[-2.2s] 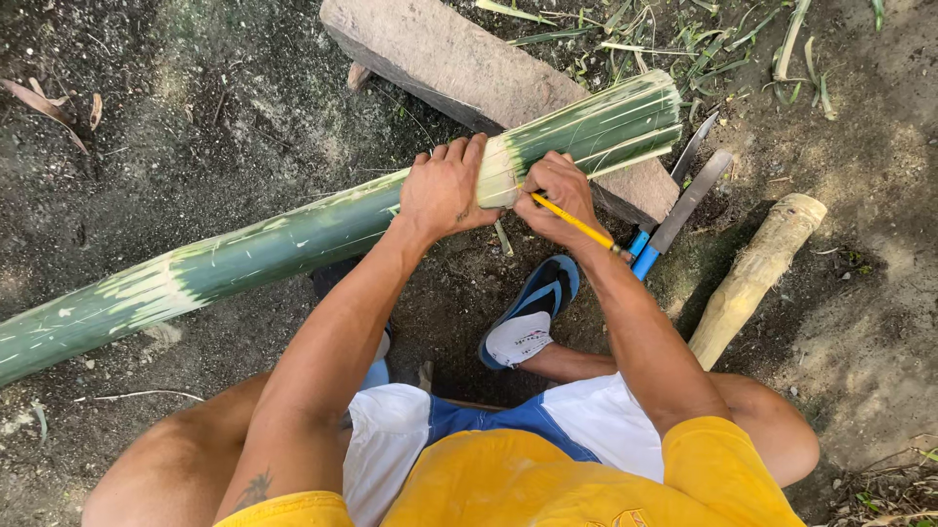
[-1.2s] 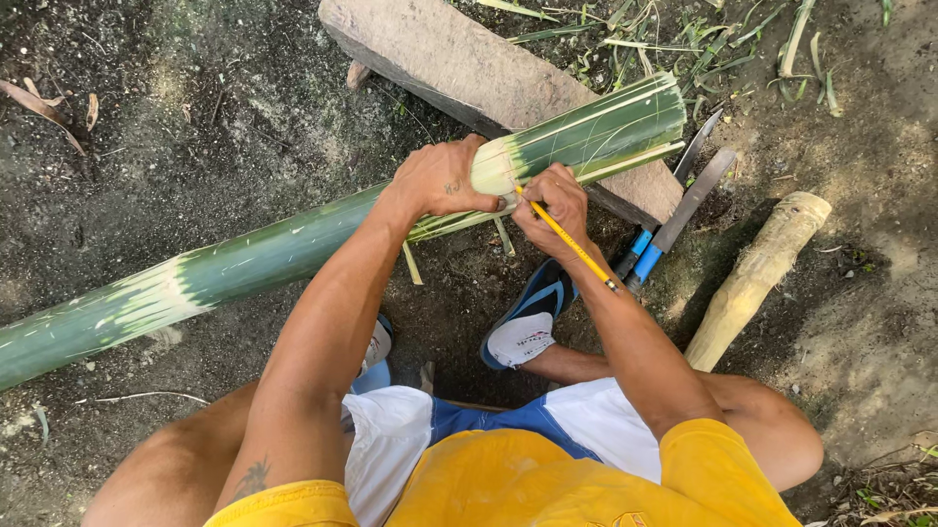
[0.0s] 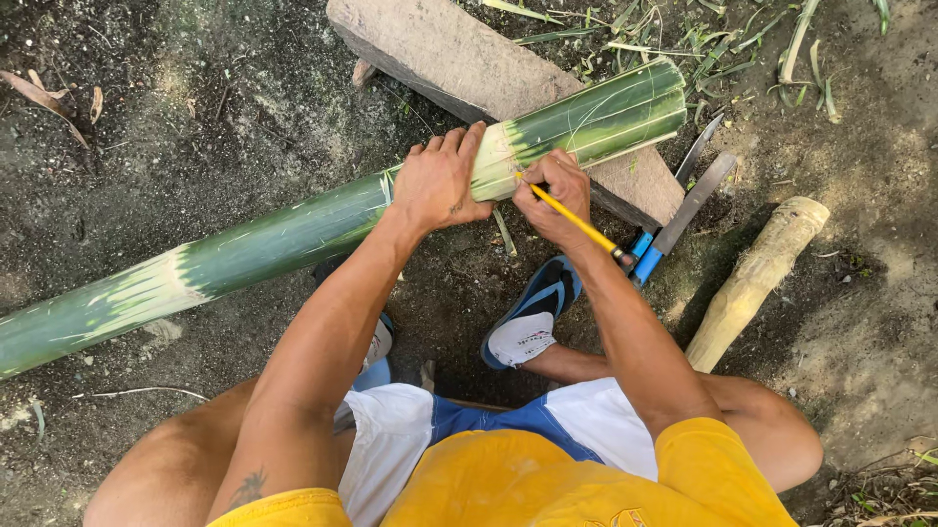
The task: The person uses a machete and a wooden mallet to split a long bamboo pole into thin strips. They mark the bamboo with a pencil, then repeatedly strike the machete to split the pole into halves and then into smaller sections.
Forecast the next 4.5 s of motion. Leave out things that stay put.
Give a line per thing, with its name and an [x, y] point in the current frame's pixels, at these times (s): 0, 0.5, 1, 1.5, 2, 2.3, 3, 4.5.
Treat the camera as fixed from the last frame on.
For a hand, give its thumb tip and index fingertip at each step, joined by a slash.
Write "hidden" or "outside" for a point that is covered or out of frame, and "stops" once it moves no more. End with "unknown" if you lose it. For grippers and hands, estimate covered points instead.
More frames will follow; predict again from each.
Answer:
green bamboo pole: [330, 224] [328, 224] [318, 239] [329, 233] [330, 236] [328, 231] [331, 228] [320, 238]
yellow pencil: [579, 222] [569, 223] [589, 212] [572, 229] [561, 228] [572, 228] [565, 222] [593, 202]
left hand: [482, 205]/[476, 121] [481, 201]/[471, 121] [480, 209]/[479, 149] [496, 217]/[476, 130] [497, 223]/[476, 132] [490, 205]/[474, 127] [490, 203]/[473, 128] [494, 188]/[486, 133]
right hand: [524, 182]/[536, 181] [523, 181]/[532, 180] [532, 171]/[543, 169] [526, 189]/[534, 184] [520, 187]/[529, 189] [527, 186]/[537, 183] [524, 183]/[532, 182] [536, 164]/[548, 158]

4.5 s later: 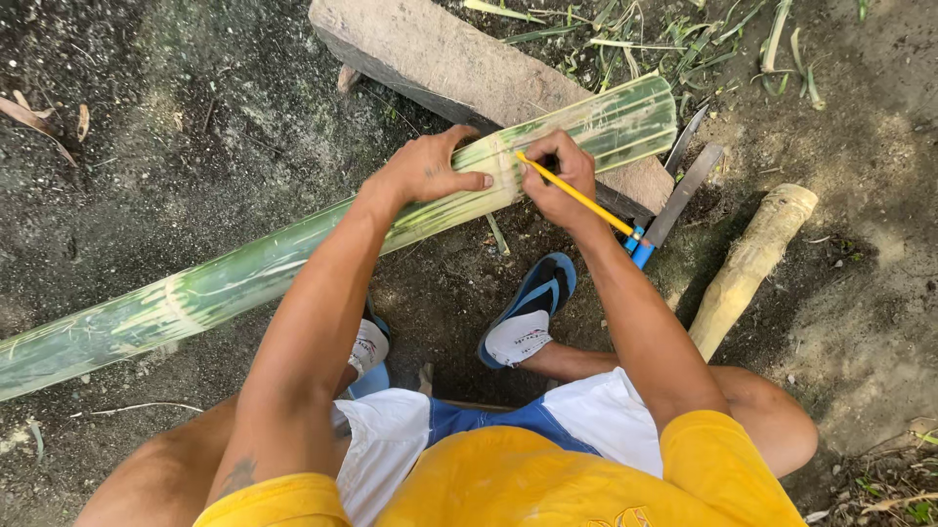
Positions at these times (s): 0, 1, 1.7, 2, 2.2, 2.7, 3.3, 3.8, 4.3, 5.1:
green bamboo pole: [315, 246] [314, 236] [312, 235] [310, 232] [300, 238] [327, 193] [502, 115] [514, 84] [500, 75] [500, 49]
yellow pencil: [583, 201] [567, 215] [553, 215] [553, 221] [570, 221] [495, 212] [522, 210] stops
pointed knife with blue and black handle: [673, 161] [673, 161] [673, 161] [673, 161] [673, 161] [673, 161] [673, 161] [673, 161] [651, 171] [836, 155]
wooden club mallet: [752, 268] [752, 268] [752, 268] [752, 268] [752, 268] [752, 268] [752, 268] [752, 268] [752, 268] [775, 229]
left hand: [486, 190]/[476, 137] [481, 204]/[467, 121] [476, 199]/[466, 124] [478, 200]/[465, 122] [458, 214]/[455, 125] [471, 160]/[433, 70] [525, 169]/[523, 64] [528, 141]/[528, 43] [515, 135]/[504, 36] [695, 195]/[697, 172]
right hand: [527, 166]/[538, 159] [520, 178]/[530, 176] [507, 183]/[516, 181] [517, 177]/[524, 180] [516, 180]/[526, 185] [526, 244]/[523, 235] [570, 171]/[567, 169] [635, 195]/[652, 200] [587, 214]/[613, 209] [685, 258]/[742, 265]

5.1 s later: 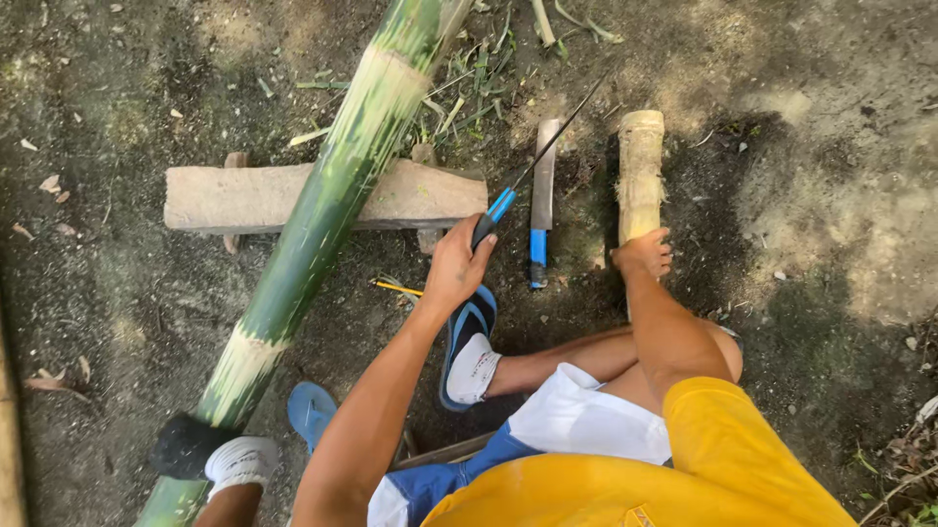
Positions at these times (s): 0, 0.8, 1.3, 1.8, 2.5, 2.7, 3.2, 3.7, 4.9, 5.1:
pointed knife with blue and black handle: [531, 165] [382, 159] [292, 270] [327, 248] [195, 346] [102, 401] [94, 453] [66, 406] [123, 354] [130, 346]
wooden club mallet: [640, 198] [541, 170] [497, 199] [392, 285] [310, 331] [410, 189] [288, 310] [260, 409] [366, 174] [273, 323]
left hand: [491, 235]/[484, 216] [354, 250]/[330, 214] [263, 350]/[238, 315] [336, 305]/[282, 289] [108, 296]/[138, 313] outside outside [28, 411]/[65, 416] unknown
right hand: [609, 253]/[666, 231] [528, 208]/[565, 161] [502, 217]/[538, 163] [451, 290]/[442, 208] [359, 331]/[353, 266] [423, 185]/[441, 113] [331, 308]/[316, 232] [283, 415]/[276, 335] [372, 210]/[381, 143] [315, 330]/[313, 266]

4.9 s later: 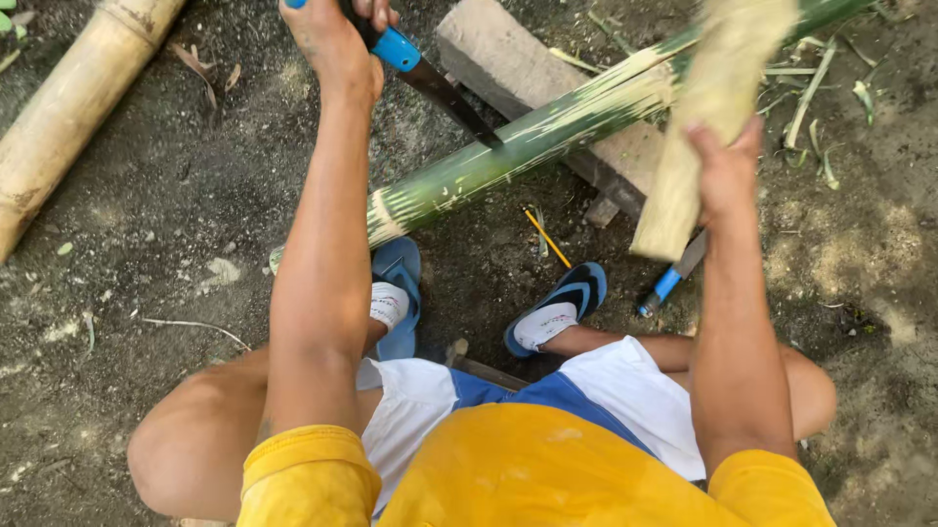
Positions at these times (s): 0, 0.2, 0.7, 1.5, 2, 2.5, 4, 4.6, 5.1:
pointed knife with blue and black handle: [435, 81] [439, 82] [321, 130] [263, 186] [232, 203] [482, 73] [724, 244] stops
blunt-tipped machete with blue handle: [682, 268] [682, 268] [682, 268] [682, 268] [682, 268] [682, 268] [729, 274] [612, 101] [544, 89]
wooden club mallet: [711, 110] [514, 159] [683, 78] [369, 230] [356, 246] [525, 193] [782, 280] stops
right hand: [675, 138]/[715, 104] [528, 190]/[560, 148] [617, 115]/[653, 96] [372, 261]/[393, 217] [345, 281]/[360, 242] [515, 229]/[541, 182] [686, 302]/[703, 312] [593, 192]/[614, 180] [545, 179]/[564, 160]

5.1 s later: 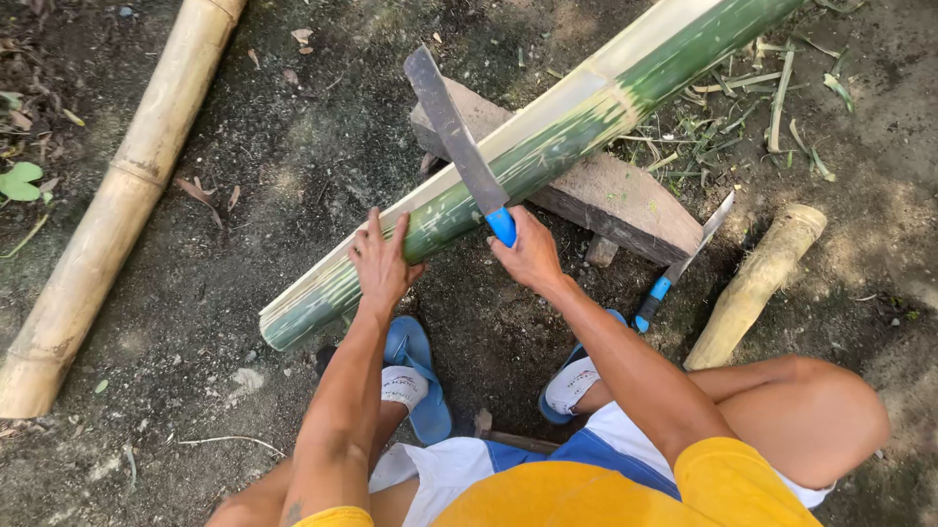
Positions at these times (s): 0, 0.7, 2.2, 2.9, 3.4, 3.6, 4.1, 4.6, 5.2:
green bamboo pole: [542, 146] [523, 131] [561, 94] [562, 19] [573, 5] [576, 9] [580, 10] [570, 22] [560, 14]
split bamboo half: hidden [571, 203] [622, 294] stops
blunt-tipped machete with blue handle: [469, 161] [591, 154] [518, 266] [557, 221] [607, 163] [598, 253] [624, 215] [706, 173] [662, 180]
left hand: [427, 271]/[406, 213] [487, 250]/[444, 212] [378, 272]/[414, 266] [348, 159]/[311, 135] [371, 132]/[323, 111] [381, 135]/[329, 114] [381, 119]/[331, 92] [365, 128]/[336, 91] [381, 132]/[328, 104]
right hand: [491, 239]/[506, 218] [575, 221]/[597, 199] [526, 291]/[532, 274] [596, 266]/[590, 224] [654, 211]/[659, 195] [609, 265]/[604, 238] [634, 237]/[630, 219] [756, 223]/[759, 206] [718, 227]/[721, 200]

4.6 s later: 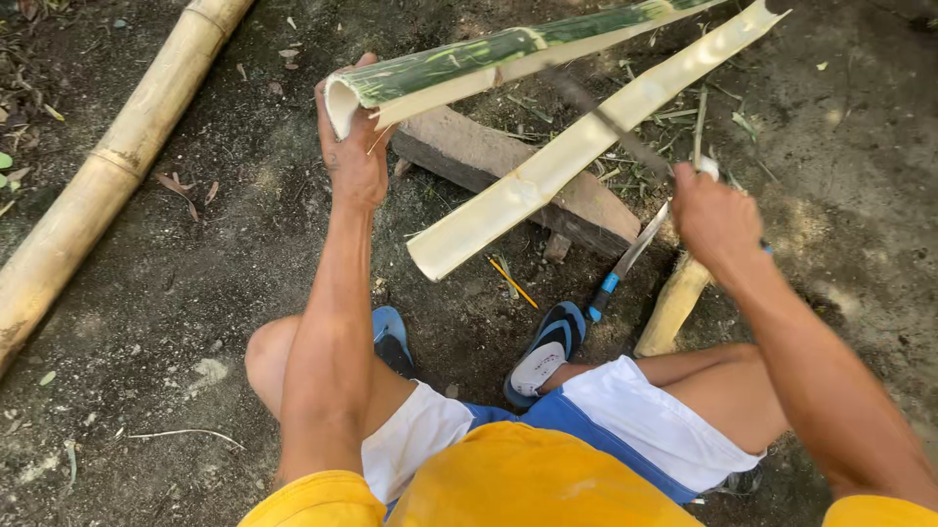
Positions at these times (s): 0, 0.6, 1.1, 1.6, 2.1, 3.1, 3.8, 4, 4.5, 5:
green bamboo pole: [528, 51] [521, 46] [509, 79] [416, 122] [314, 126] [311, 140] [327, 155] [329, 149] [348, 185] [402, 222]
blunt-tipped machete with blue handle: [638, 149] [605, 152] [544, 175] [558, 181] [488, 199] [549, 191] [609, 173] [578, 212] [546, 209] [548, 209]
left hand: [370, 106]/[348, 75] [382, 112]/[337, 91] [406, 152]/[388, 145] [371, 141]/[352, 146] [328, 144]/[309, 144] [325, 144]/[301, 140] [331, 130]/[320, 113] [335, 157]/[324, 168] [350, 210]/[340, 205] [333, 290]/[355, 295]
right hand: [680, 193]/[680, 182] [652, 194]/[652, 175] [565, 218]/[566, 208] [580, 234]/[593, 217] [533, 250]/[533, 225] [578, 224]/[584, 210] [641, 202]/[647, 194] [592, 249]/[599, 236] [573, 251]/[579, 240] [549, 250]/[569, 220]

